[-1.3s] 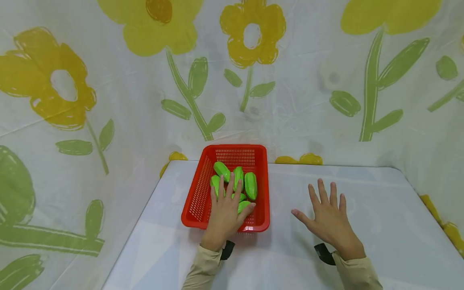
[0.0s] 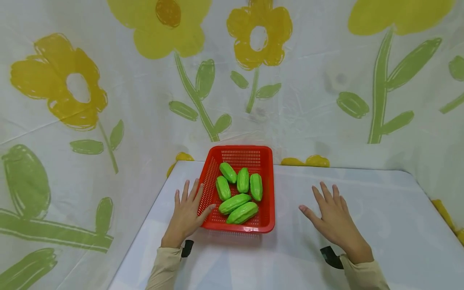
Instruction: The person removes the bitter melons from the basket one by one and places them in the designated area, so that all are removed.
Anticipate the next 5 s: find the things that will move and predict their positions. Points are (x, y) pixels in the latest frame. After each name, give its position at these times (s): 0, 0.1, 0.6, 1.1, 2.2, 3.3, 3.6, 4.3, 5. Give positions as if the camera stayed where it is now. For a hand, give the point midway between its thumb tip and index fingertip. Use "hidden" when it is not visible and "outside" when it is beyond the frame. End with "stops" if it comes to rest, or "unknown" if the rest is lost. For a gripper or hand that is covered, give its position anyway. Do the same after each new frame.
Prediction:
right hand: (305, 198) (306, 197) (306, 197) (298, 191) (252, 161) (249, 178) (250, 182) (249, 185) (247, 181)

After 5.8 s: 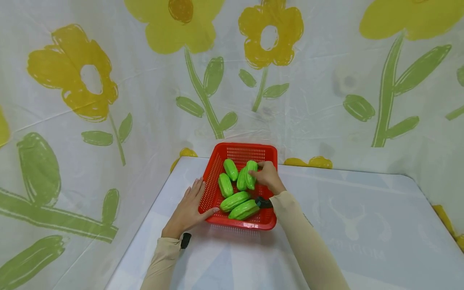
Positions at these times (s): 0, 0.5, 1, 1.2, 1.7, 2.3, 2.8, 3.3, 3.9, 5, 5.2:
green bitter melon: (252, 175) (253, 172) (258, 171) (260, 171) (270, 171) (280, 172) (288, 174) (292, 179) (292, 184) (287, 191) (287, 191)
right hand: (250, 170) (253, 166) (260, 164) (263, 164) (273, 164) (282, 165) (290, 168) (294, 173) (296, 180) (291, 187) (291, 187)

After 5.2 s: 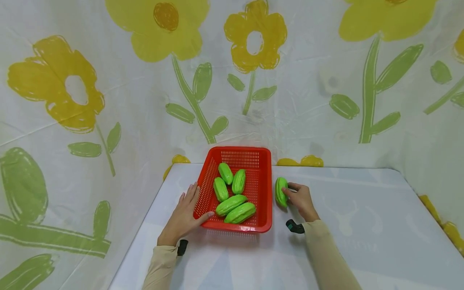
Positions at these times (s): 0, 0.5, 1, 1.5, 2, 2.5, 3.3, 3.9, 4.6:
right hand: (285, 187) (284, 188) (287, 188) (292, 178) (290, 169) (281, 159) (257, 157) (247, 161) (244, 166)

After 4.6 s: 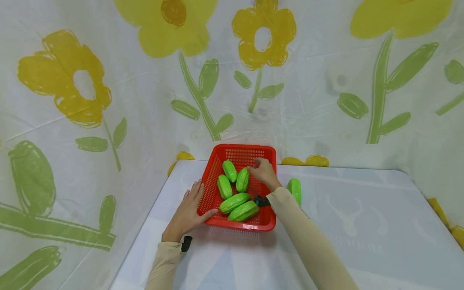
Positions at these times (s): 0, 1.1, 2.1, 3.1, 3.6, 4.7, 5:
right hand: (249, 164) (247, 169) (246, 173) (243, 179) (241, 182) (244, 172) (244, 169)

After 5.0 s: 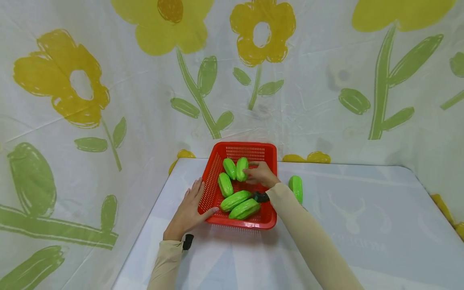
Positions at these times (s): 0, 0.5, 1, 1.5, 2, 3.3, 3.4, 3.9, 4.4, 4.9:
green bitter melon: (242, 169) (242, 166) (247, 164) (255, 165) (267, 169) (297, 175) (299, 176) (304, 179) (311, 182) (311, 185)
right hand: (245, 167) (245, 164) (251, 163) (260, 164) (272, 168) (306, 177) (307, 178) (312, 180) (318, 184) (317, 188)

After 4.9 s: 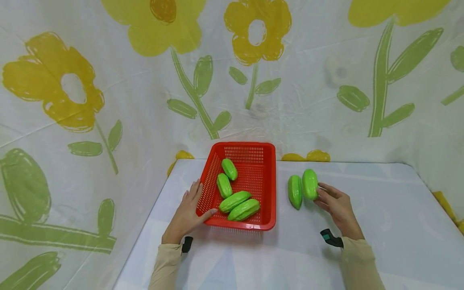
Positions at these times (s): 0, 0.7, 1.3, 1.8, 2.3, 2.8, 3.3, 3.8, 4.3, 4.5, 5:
right hand: (317, 187) (318, 190) (317, 192) (316, 193) (316, 194) (315, 195) (317, 194) (321, 191) (326, 187) (327, 186) (324, 180)

